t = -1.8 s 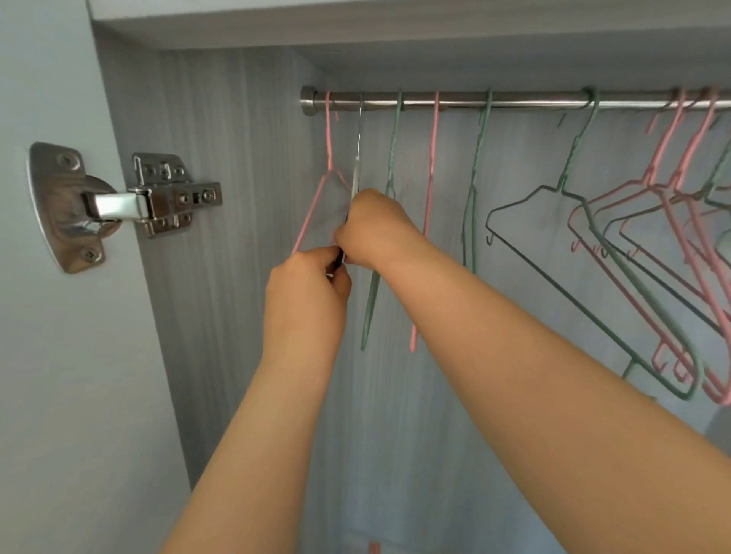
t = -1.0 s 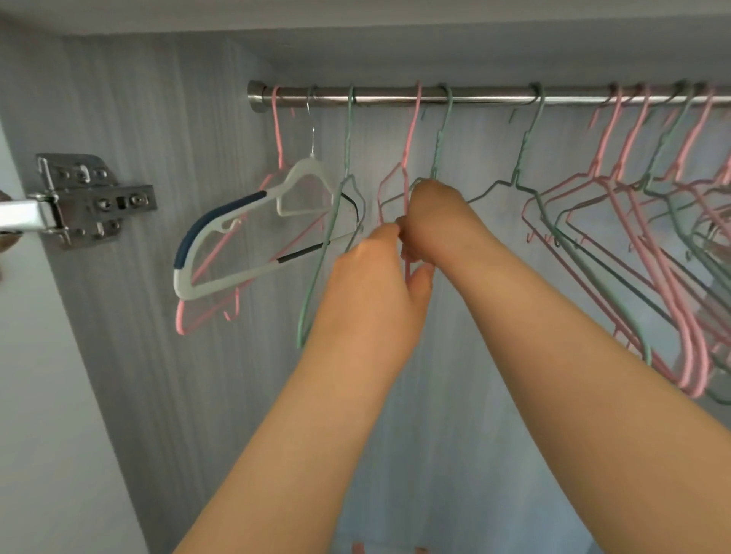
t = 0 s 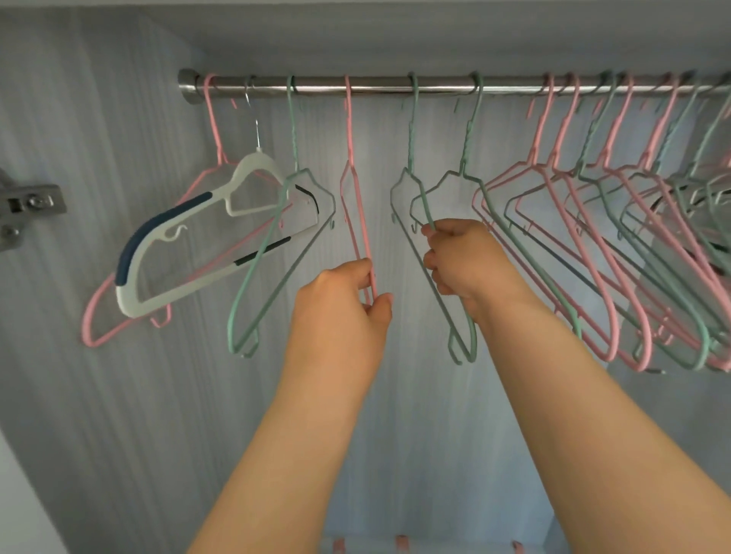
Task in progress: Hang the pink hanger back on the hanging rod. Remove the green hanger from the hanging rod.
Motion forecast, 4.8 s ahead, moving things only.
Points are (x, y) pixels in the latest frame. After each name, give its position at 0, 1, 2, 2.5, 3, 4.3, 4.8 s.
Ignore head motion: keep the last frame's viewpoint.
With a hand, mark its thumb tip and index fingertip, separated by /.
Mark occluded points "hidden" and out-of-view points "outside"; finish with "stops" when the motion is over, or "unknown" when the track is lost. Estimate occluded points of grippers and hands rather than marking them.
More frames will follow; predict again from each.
pink wire hanger: (360, 234) (374, 250) stops
green wire hanger: (434, 257) (466, 250) stops
green wire hanger: (503, 246) (503, 246) (527, 242) (551, 235) (545, 236) (607, 259) (607, 259)
pink wire hanger: (548, 251) (548, 251) (548, 251) (581, 223) (620, 233) (700, 243) (700, 243)
pink wire hanger: (583, 257) (583, 257) (583, 257) (583, 257) (583, 257) (644, 231) (629, 230)
left hand: (388, 290)/(385, 283) (485, 262)/(478, 219) (584, 293)/(568, 259) (588, 299)/(571, 288) (565, 297)/(565, 291) (726, 287)/(674, 240) (644, 295)/(620, 282)
right hand: (436, 235)/(417, 238) (506, 210)/(499, 184) (525, 242)/(536, 255) (567, 234)/(558, 224) (540, 233)/(538, 239) (609, 229)/(616, 232) (579, 237)/(577, 254)

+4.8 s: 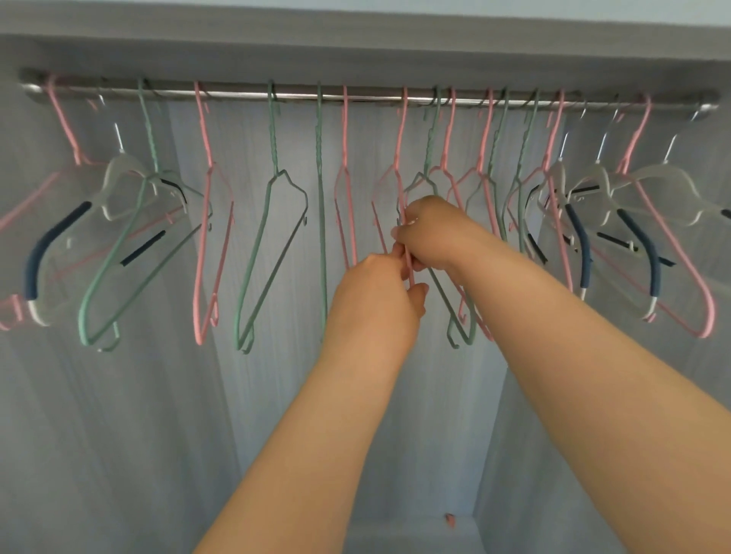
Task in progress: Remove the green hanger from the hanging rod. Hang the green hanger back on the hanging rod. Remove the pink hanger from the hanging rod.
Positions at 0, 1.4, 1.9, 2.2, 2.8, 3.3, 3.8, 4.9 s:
pink wire hanger: (396, 228) (358, 251) stops
green wire hanger: (440, 263) (439, 252) (431, 246) (408, 244) (406, 247) (390, 255) stops
pink wire hanger: (459, 240) (459, 240) (459, 240) (459, 240) (459, 240) (445, 239) (429, 240) (415, 252)
pink wire hanger: (485, 217) (485, 217) (485, 217) (485, 217) (492, 231) (505, 244) (505, 244) (472, 242)
left hand: (424, 283)/(416, 273) (484, 329)/(457, 292) (472, 317)/(476, 317) (446, 318)/(453, 321) (454, 305)/(422, 255) (483, 287)/(459, 266) (465, 284)/(448, 267) (498, 316)/(498, 293)
right hand: (395, 233)/(392, 248) (463, 244)/(448, 227) (435, 254)/(439, 258) (415, 253)/(415, 256) (445, 214)/(459, 206) (452, 250)/(450, 239) (437, 236)/(441, 238) (473, 233)/(477, 233)

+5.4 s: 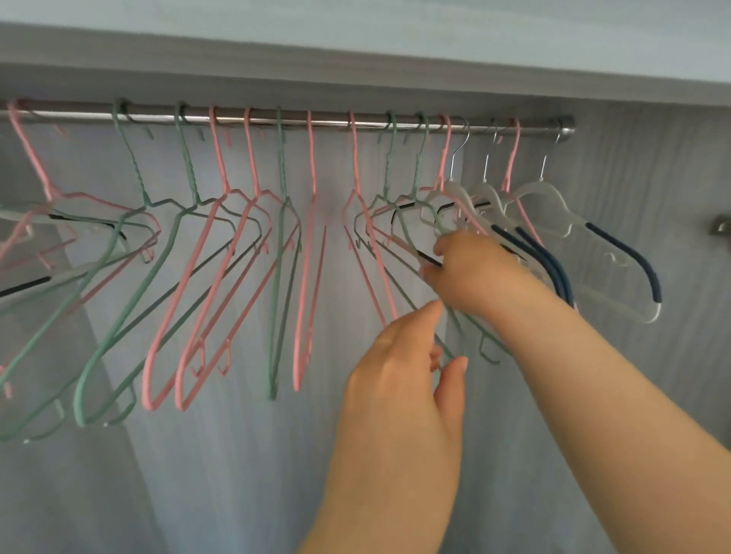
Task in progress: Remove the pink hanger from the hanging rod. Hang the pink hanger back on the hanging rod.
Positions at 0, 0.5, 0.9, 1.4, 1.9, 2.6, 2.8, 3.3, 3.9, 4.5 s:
green wire hanger: (417, 268) (425, 260) (423, 265) (467, 272) (469, 289) stops
green wire hanger: (445, 274) (445, 274) (445, 274) (464, 271) (457, 271) (457, 269) (462, 254) (429, 258) (444, 252) (455, 285)
pink wire hanger: (457, 223) (457, 223) (457, 223) (457, 223) (457, 223) (471, 265) (467, 244) (463, 249) (465, 250) (464, 274)
white hanger with navy pads: (491, 240) (491, 240) (491, 240) (491, 240) (491, 240) (491, 240) (507, 238) (487, 229) (487, 229) (521, 252)
left hand: (472, 353)/(459, 288) (458, 319)/(431, 277) (442, 323)/(430, 290) (486, 312)/(465, 277) (523, 321)/(487, 291) (520, 320)/(491, 293) (556, 305)/(532, 263) (524, 303)/(494, 280) (514, 318)/(500, 305) (604, 310)/(564, 260)
right hand: (424, 262)/(436, 258) (414, 265)/(413, 276) (401, 265)/(395, 272) (482, 254)/(474, 237) (473, 266)/(457, 267) (491, 242)/(472, 225) (510, 246)/(503, 235) (483, 260)/(472, 256) (485, 252)/(477, 247) (536, 261)/(526, 274)

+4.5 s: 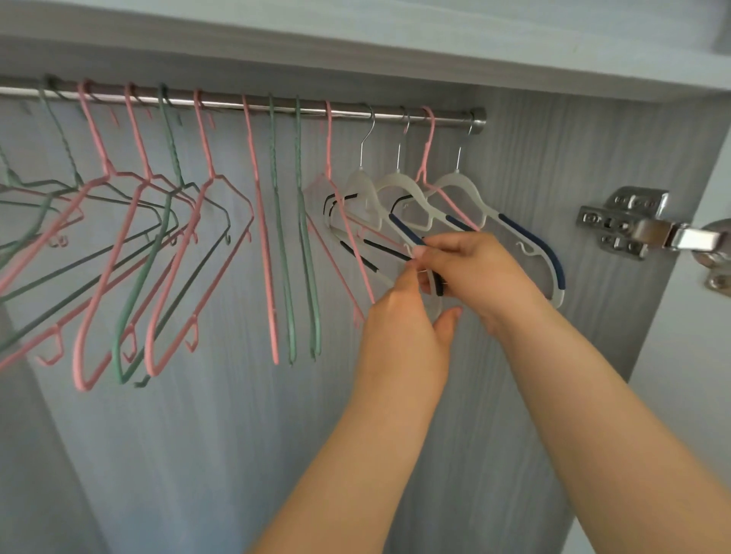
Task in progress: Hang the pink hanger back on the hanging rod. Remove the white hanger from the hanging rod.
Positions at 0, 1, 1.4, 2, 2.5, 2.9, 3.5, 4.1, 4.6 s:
white hanger with navy pads: (386, 240) (373, 237) (374, 249) stops
white hanger with navy pads: (423, 217) (423, 217) (444, 237) (431, 241) (398, 235) (403, 239) (406, 242) (417, 252) (417, 252)
pink wire hanger: (448, 217) (448, 217) (448, 217) (448, 217) (448, 217) (448, 217) (459, 251) stops
left hand: (460, 299)/(431, 249) (406, 295)/(405, 250) (503, 300)/(470, 251) (497, 310)/(457, 267) (451, 307)/(434, 266) (446, 312)/(434, 268) (477, 325)/(448, 266) (515, 309)/(501, 280) (507, 311)/(511, 288)
right hand: (414, 251)/(405, 263) (375, 250)/(367, 246) (457, 228)/(456, 218) (439, 252)/(439, 266) (414, 230)/(404, 252) (418, 232)/(409, 253) (478, 211)/(471, 205) (466, 254)/(464, 239) (462, 254)/(458, 238)

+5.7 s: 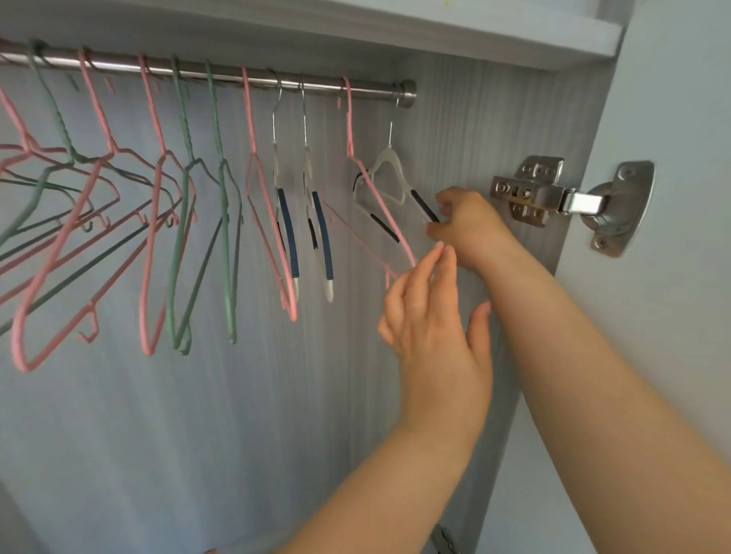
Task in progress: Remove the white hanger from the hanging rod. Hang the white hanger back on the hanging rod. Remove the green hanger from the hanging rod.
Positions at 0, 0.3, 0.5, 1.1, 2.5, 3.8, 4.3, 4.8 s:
white hanger with navy pads: (405, 211) (410, 214) (408, 215) (388, 214) (401, 213) (376, 195) (376, 195) hidden
left hand: (481, 298)/(447, 242) (478, 310)/(454, 264) (462, 280)/(441, 251) (441, 280)/(439, 261) (464, 304)/(454, 261) unknown
right hand: (430, 226)/(438, 203) (441, 231)/(428, 236) (442, 222)/(424, 226) (423, 223)/(411, 216) (433, 220)/(418, 214) unknown

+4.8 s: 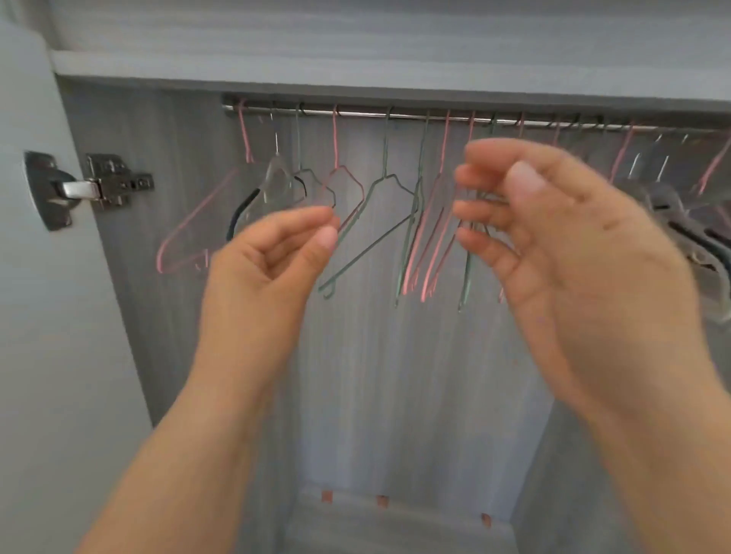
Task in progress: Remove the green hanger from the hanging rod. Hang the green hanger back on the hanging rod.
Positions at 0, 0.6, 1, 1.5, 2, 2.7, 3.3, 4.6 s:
green wire hanger: (371, 228) (361, 223) (347, 223) (343, 224) (333, 226) stops
green wire hanger: (411, 234) (411, 234) (411, 234) (411, 234) (411, 234) (390, 225) (366, 223) (361, 222)
pink wire hanger: (425, 228) (425, 228) (425, 228) (425, 228) (425, 228) (425, 228) (423, 228) (395, 217)

